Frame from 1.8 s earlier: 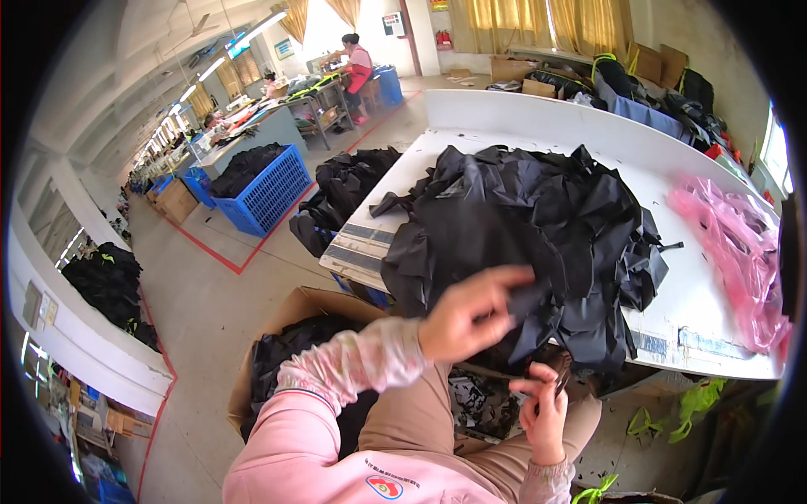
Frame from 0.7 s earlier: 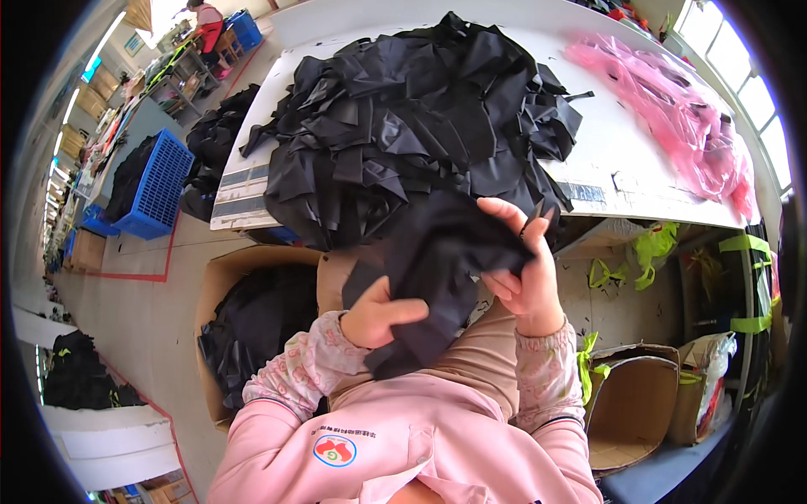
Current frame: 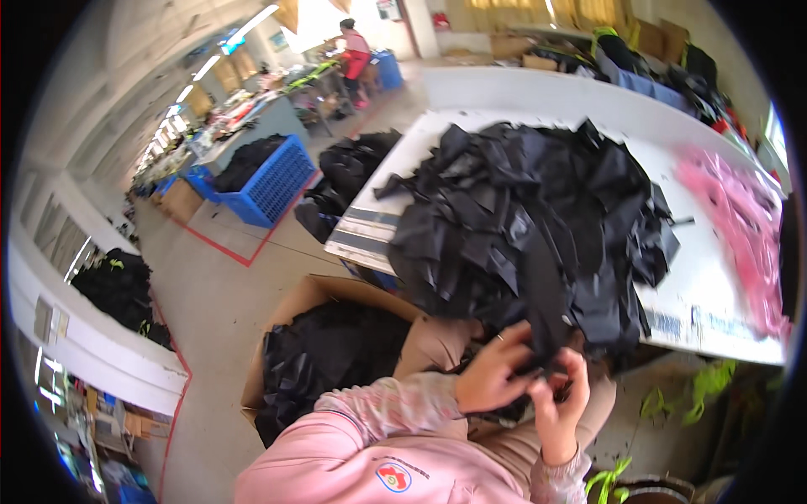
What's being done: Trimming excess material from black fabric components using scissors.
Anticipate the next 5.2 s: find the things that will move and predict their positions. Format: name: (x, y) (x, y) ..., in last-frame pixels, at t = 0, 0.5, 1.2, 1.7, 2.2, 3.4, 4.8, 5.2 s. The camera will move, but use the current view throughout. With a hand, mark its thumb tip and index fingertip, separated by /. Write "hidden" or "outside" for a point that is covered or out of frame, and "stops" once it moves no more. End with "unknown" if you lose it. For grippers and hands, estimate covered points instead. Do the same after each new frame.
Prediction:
small black thread snips: (605, 370) (594, 387) (609, 362) (579, 376) (625, 360) (632, 351) (564, 355) (567, 360)
black fabric piece: (542, 321) (533, 366) (540, 344) (543, 343) (547, 327) (557, 352) (525, 354) (512, 363)
left hand: (537, 379)/(542, 358) (515, 372)/(533, 338) (536, 347)/(547, 336) (534, 357)/(548, 352) (530, 334)/(545, 332) (531, 348)/(536, 317) (529, 356)/(535, 337) (525, 358)/(528, 347)
right hand: (539, 378)/(558, 358) (568, 371)/(577, 358) (600, 349)/(596, 335) (566, 361)/(571, 351) (601, 348)/(597, 353) (620, 342)/(622, 335) (544, 352)/(553, 348) (543, 360)/(553, 356)

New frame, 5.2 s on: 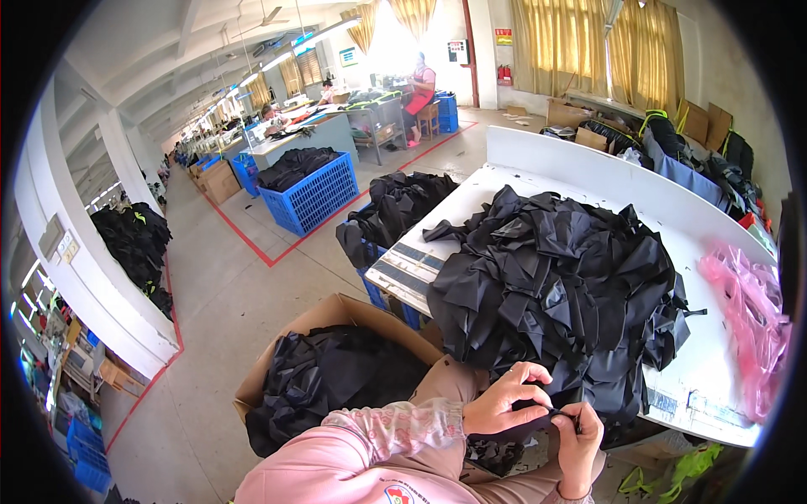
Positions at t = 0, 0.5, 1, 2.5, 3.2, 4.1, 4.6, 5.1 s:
small black thread snips: (577, 423) (569, 429) (568, 426) (601, 414) (536, 425) stops
black fabric piece: (530, 418) (520, 436) (521, 437) (539, 426) (529, 399) (530, 397) (528, 399) (529, 407)
left hand: (544, 415)/(548, 406) (540, 409)/(544, 413) (536, 420)/(542, 415) (533, 417)/(541, 411) (522, 406)/(526, 398) (518, 410)/(525, 403) (521, 413)/(523, 407) (520, 421)/(526, 414)
right hand: (556, 420)/(566, 418) (549, 425)/(557, 426) (549, 422)/(555, 426) (577, 402)/(589, 393) (529, 430)/(522, 438) (518, 428)/(530, 432) (522, 427)/(534, 432) (526, 430)/(535, 434)

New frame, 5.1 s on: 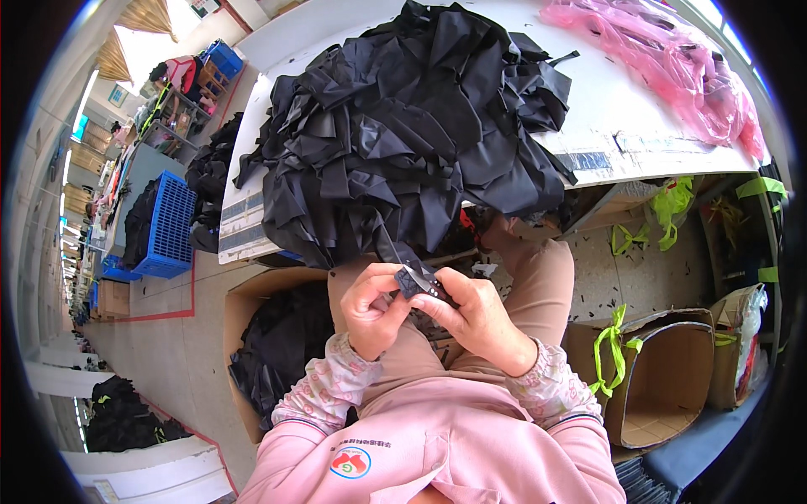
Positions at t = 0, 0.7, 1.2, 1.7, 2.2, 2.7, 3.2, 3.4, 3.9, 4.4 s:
small black thread snips: (432, 289) (465, 279) (455, 296) (453, 284) (456, 295) (460, 301) (452, 327) (448, 332) (448, 336) (448, 339)
black fabric piece: (407, 272) (429, 302) (426, 309) (426, 301) (432, 308) (432, 314) (421, 351) (419, 355) (411, 355) (412, 357)
left hand: (411, 292)/(409, 283) (430, 299)/(434, 287) (436, 307)/(437, 291) (414, 302)/(419, 290) (423, 315)/(427, 303) (425, 324)/(430, 314) (407, 343)/(413, 339) (410, 350)/(413, 346) (410, 350)/(415, 348) (409, 356)/(414, 354)
right hand: (418, 304)/(438, 296) (454, 303)/(481, 293) (441, 316)/(469, 299) (444, 311)/(467, 296) (452, 318)/(475, 297) (457, 320)/(480, 303) (452, 349)/(472, 326) (449, 352)/(470, 328) stops

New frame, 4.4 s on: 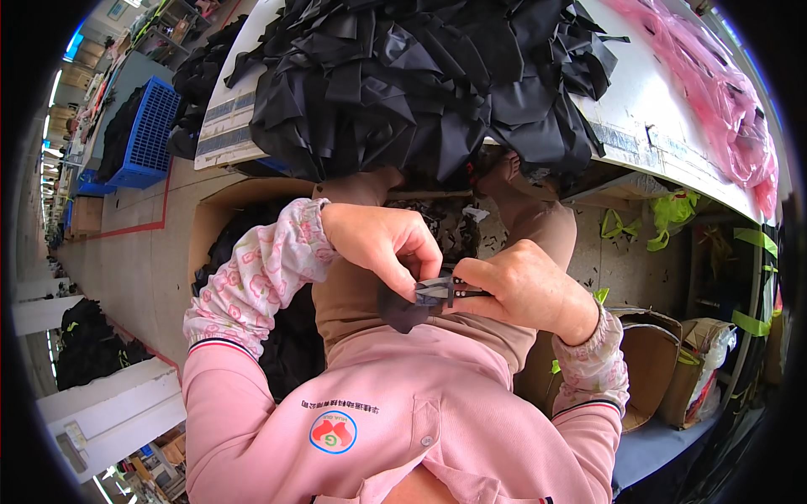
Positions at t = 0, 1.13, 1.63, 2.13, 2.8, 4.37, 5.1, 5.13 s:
small black thread snips: (455, 289) (462, 246) (464, 247) (494, 235) (476, 212) (492, 242) (485, 141) (485, 145)
black fabric piece: (411, 302) (440, 244) (443, 245) (431, 235) (256, 244) hidden hidden hidden
black fabric piece: hidden hidden hidden hidden hidden outside (410, 156) (408, 159)
left hand: (409, 301)/(414, 300) (438, 243)/(447, 230) (442, 246)/(452, 233) (430, 233)/(437, 221) (224, 286)/(223, 288) outside (464, 256)/(464, 239) (471, 277)/(471, 260)
right hand: (458, 309)/(479, 287) (452, 268)/(477, 253) (454, 265)/(486, 255) (477, 247)/(506, 247) (466, 223)/(484, 217) (491, 244)/(497, 236) (462, 160)/(452, 132) (452, 172)/(446, 144)

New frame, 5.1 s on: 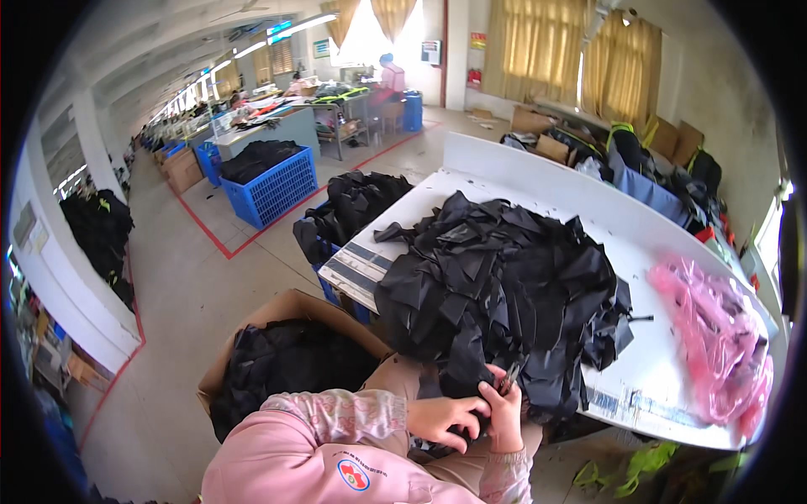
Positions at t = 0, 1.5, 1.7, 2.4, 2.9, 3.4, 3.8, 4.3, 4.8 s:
small black thread snips: (509, 378) (548, 392) (547, 391) (548, 391) (558, 395) (562, 401) (576, 401) (621, 379) (649, 377)
black fabric piece: (467, 369) (508, 363) (507, 365) (500, 364) (517, 358) (507, 381) (506, 375) (540, 348) (556, 333)
left hand: (468, 443)/(473, 434) (490, 397)/(504, 358) (492, 397)/(499, 368) (471, 367)/(470, 378) (487, 359)/(495, 357) (475, 380)/(484, 388) (477, 366)/(484, 359) (504, 336)/(513, 300) (522, 315)/(529, 272)
right hand: (484, 386)/(489, 369) (532, 381)/(530, 379) (528, 379)/(528, 383) (535, 381)/(532, 386) (548, 384)/(546, 390) (552, 388)/(546, 396) (551, 394)/(567, 383) (599, 367)/(612, 354) (626, 362)/(641, 343)

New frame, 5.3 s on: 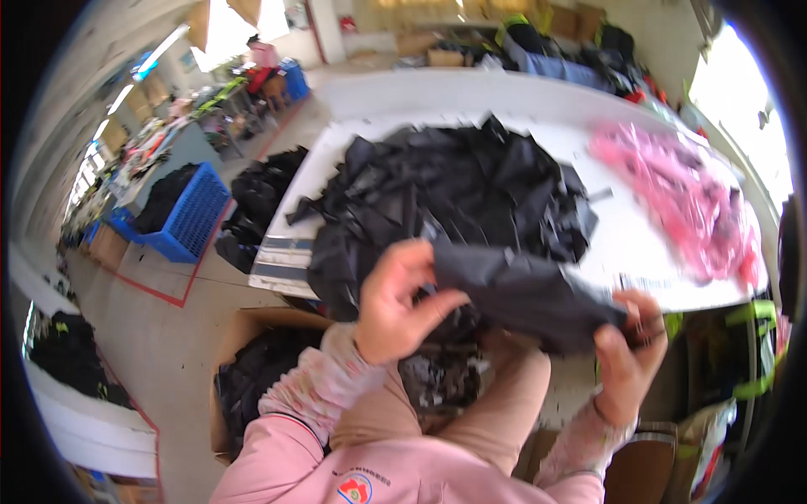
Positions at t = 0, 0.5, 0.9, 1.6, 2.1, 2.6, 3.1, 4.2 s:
small black thread snips: (641, 331) (623, 400) (598, 387) (593, 381) (501, 373) (499, 365) (494, 358) (498, 356)
black fabric piece: (523, 299) (505, 384) (489, 360) (500, 383) (459, 341) (459, 363) (463, 376) (453, 404)
left hand: (461, 301)/(444, 252) (444, 389)/(462, 345) (443, 365)/(428, 315) (458, 364)/(469, 344) (442, 347)/(451, 328) (439, 357)/(448, 345) (457, 360)/(461, 349) (450, 387)/(457, 384)
right hand: (597, 342)/(618, 299) (570, 411)/(599, 375) (562, 385)/(572, 366) (560, 380)/(572, 366) (470, 359)/(486, 328) (471, 368)/(479, 357) (470, 367)/(477, 364) (464, 376)/(474, 362)

